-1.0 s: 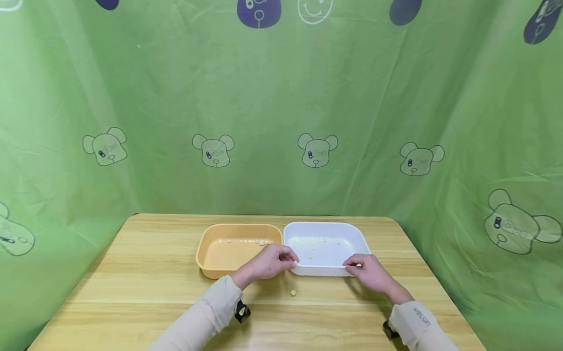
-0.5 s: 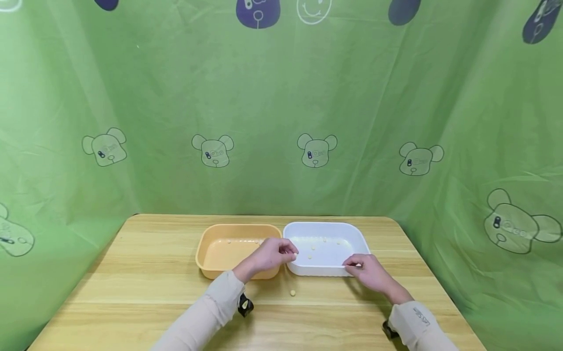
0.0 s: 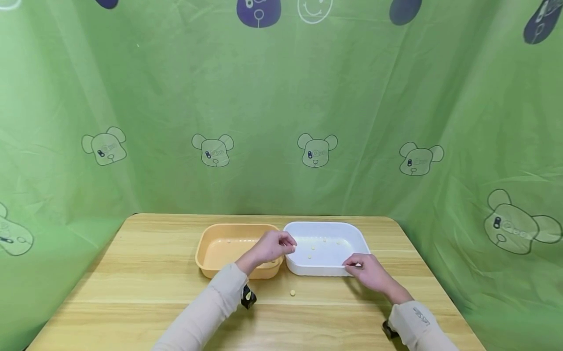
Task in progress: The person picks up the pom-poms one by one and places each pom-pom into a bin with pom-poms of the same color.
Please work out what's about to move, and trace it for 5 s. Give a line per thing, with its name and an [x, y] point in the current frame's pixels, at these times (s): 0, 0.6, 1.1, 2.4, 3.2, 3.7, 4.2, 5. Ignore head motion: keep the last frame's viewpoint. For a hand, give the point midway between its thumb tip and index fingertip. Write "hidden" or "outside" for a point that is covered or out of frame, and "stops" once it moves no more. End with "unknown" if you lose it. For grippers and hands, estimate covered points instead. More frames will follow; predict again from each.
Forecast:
small yellow pom-pom: [295, 247] [294, 239] [292, 235] hidden hidden hidden hidden hidden
left hand: [308, 247] [308, 240] [306, 236] [307, 235] [305, 232] [307, 252] [308, 276] [308, 290]

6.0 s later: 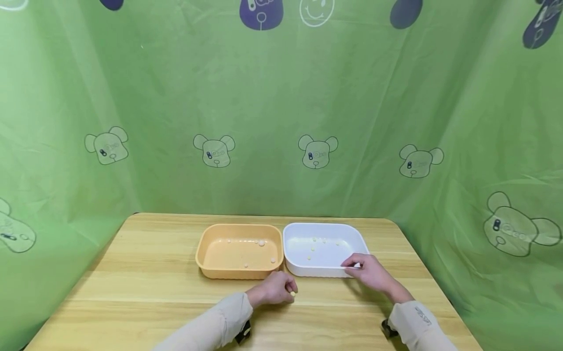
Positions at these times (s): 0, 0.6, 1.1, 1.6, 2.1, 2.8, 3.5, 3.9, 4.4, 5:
small yellow pom-pom: [293, 293] [295, 295] [300, 293] [301, 285] [300, 275] [299, 259] [296, 243] [297, 238] stops
left hand: [308, 295] [310, 297] [314, 295] [316, 287] [315, 276] [315, 260] [311, 244] [311, 240] stops

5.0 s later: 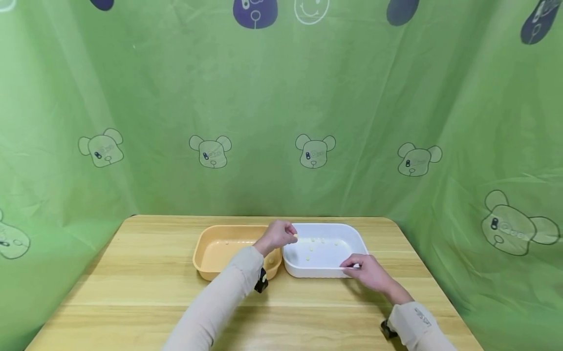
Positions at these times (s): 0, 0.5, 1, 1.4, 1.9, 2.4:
small yellow pom-pom: [296, 236] [294, 235] [292, 236] [298, 240] [306, 245] [306, 245]
left hand: [310, 237] [308, 237] [306, 238] [305, 237] [301, 235] [279, 246]

